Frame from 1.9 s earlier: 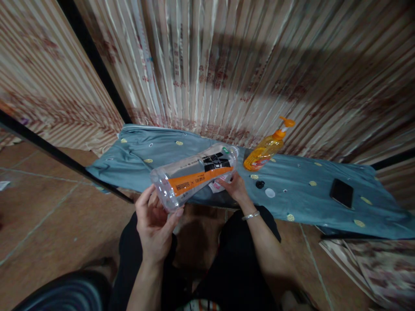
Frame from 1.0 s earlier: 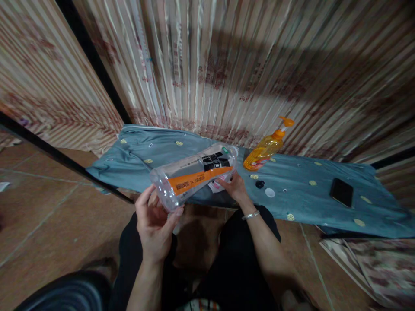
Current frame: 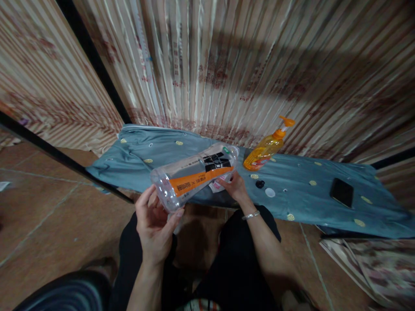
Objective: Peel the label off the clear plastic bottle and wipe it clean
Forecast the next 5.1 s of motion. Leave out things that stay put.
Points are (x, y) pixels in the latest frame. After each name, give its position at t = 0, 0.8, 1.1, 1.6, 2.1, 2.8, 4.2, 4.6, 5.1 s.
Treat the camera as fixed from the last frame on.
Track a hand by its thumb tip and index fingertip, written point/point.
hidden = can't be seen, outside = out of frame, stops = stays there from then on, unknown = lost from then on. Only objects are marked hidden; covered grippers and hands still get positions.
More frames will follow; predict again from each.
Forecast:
left hand: (185, 209)/(155, 185) (185, 210)/(156, 186) (185, 209)/(156, 186) (185, 209)/(156, 185) (185, 210)/(156, 185) (185, 210)/(156, 185) (180, 208)/(154, 187) (177, 205)/(152, 184) (178, 207)/(148, 176)

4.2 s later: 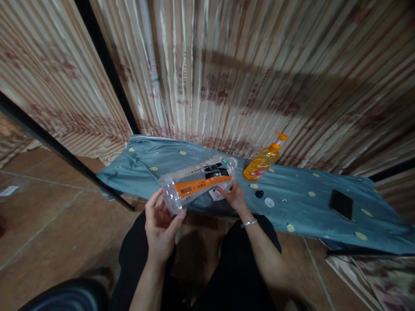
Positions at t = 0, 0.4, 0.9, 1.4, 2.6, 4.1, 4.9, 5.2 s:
clear plastic bottle with orange and black label: (197, 182) (196, 181) (196, 182) (196, 179) (198, 175) (192, 174) stops
left hand: (184, 211)/(162, 190) (181, 208)/(160, 189) (182, 210)/(156, 182) (179, 205)/(163, 176) (175, 195)/(165, 165) (172, 193)/(159, 163) stops

